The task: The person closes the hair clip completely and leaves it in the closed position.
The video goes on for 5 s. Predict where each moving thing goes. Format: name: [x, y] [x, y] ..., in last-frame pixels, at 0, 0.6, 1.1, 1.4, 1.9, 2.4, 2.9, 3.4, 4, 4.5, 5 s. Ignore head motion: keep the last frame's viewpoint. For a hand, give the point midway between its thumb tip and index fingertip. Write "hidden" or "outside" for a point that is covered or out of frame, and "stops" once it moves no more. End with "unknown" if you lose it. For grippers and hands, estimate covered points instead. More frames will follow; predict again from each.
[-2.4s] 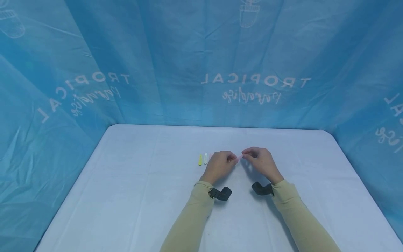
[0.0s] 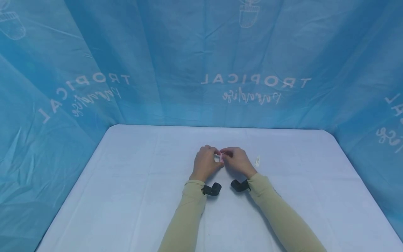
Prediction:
left hand: [222, 160] [222, 160] [222, 160] [224, 160] [226, 159] [231, 160] [241, 162] [250, 165] [257, 164] stops
right hand: [223, 154] [223, 155] [224, 155] [226, 154] [234, 152] [248, 150] [258, 148] [261, 150] [260, 153] stops

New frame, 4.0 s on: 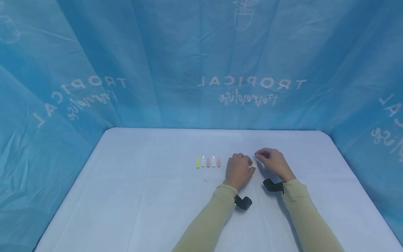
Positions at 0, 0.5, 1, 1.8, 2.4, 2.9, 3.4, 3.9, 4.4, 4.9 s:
white snap hair clip: [254, 162] [255, 162] [255, 162] [254, 163] [250, 163] [247, 165] [245, 163] stops
left hand: [254, 166] [254, 165] [255, 165] [254, 166] [248, 164] [244, 161] [242, 160] [241, 160] stops
right hand: [258, 155] [257, 156] [258, 156] [258, 158] [254, 160] [252, 163] [251, 163] [250, 162] stops

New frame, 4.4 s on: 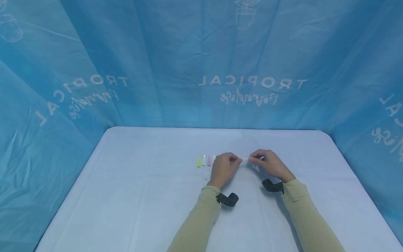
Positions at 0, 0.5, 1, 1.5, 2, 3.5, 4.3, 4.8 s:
right hand: [250, 160] [249, 159] [249, 159] [248, 159] [249, 159] [247, 154] [243, 152] [237, 153]

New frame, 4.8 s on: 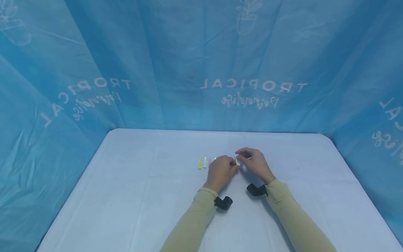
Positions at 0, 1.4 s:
white snap hair clip: [238, 162] [227, 163]
left hand: [238, 166] [227, 165]
right hand: [238, 155] [230, 159]

